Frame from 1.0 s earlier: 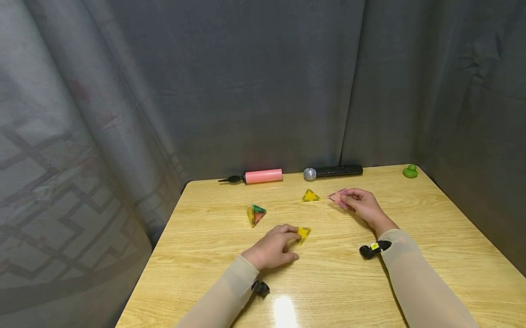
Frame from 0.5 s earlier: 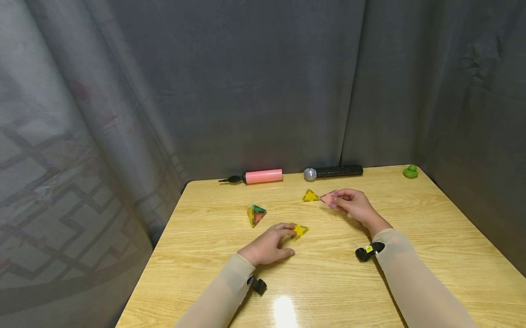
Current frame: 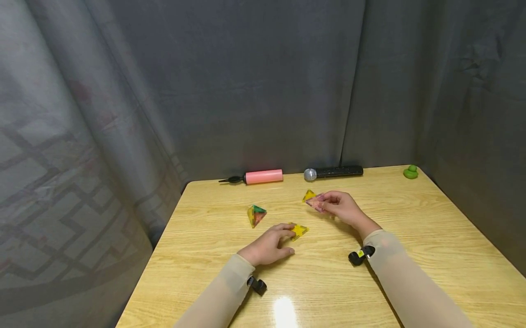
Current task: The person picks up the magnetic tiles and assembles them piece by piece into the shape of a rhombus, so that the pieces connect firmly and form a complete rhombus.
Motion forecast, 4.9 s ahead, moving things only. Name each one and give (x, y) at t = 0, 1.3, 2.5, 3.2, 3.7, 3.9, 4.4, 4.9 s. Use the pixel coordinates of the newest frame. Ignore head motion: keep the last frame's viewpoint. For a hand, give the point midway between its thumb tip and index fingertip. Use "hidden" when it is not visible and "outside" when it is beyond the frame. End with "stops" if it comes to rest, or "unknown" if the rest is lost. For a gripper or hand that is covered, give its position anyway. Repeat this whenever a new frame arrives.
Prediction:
pink triangular magnetic tile: (316, 203) (303, 211) (299, 217) stops
right hand: (324, 204) (312, 212) (308, 218) (306, 220) (306, 221) (306, 221) (306, 221) (315, 210)

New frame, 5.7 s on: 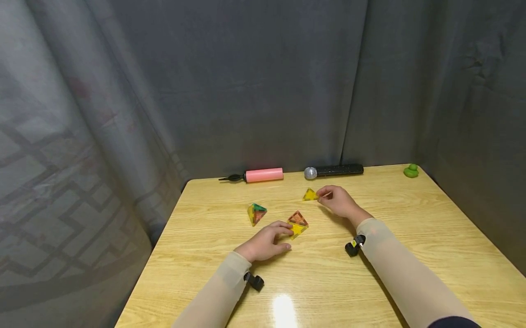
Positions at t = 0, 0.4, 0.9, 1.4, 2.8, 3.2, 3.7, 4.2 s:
yellow triangular magnetic tile: (311, 195) (310, 195) (309, 196) (311, 197) (320, 208) stops

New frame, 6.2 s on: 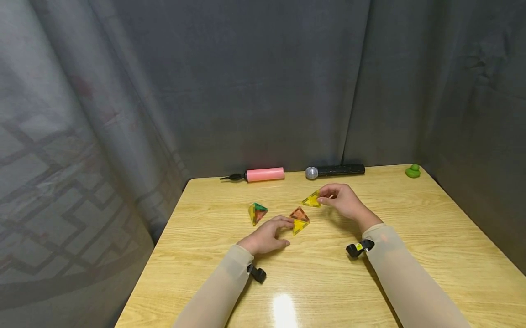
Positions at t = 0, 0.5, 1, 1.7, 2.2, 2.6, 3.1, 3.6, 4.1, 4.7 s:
yellow triangular magnetic tile: (312, 200) (310, 206) (308, 216) (305, 222) (303, 223) stops
right hand: (321, 198) (317, 205) (314, 212) (311, 218) (308, 218) (307, 218) (308, 218) (306, 218) stops

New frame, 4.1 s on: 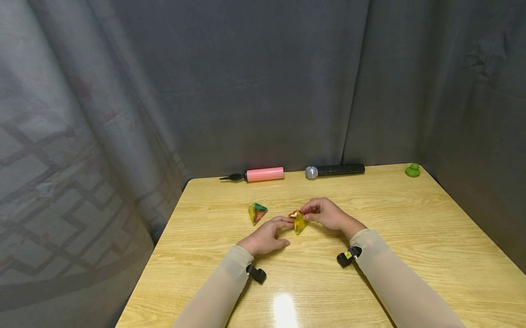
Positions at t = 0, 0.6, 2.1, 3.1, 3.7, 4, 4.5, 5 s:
pink triangular magnetic tile: (296, 216) (296, 217) (316, 205) (321, 202) (319, 205) (317, 206) (310, 211) (305, 214)
yellow triangular magnetic tile: (297, 224) (297, 225) (315, 213) (318, 210) (317, 213) (315, 215) (309, 219) (304, 222)
yellow triangular magnetic tile: (300, 223) (300, 224) (317, 212) (321, 209) (318, 211) (317, 213) (310, 217) (305, 221)
green, red and yellow magnetic tile pyramid: (257, 212) (257, 212) (257, 212) (257, 213) (259, 217) (262, 218) (271, 221) (278, 223)
left hand: (296, 236) (296, 236) (264, 202) (262, 216) (263, 219) (265, 220) (273, 223) (279, 225)
right hand: (305, 217) (303, 218) (324, 206) (329, 205) (326, 209) (323, 211) (317, 216) (311, 219)

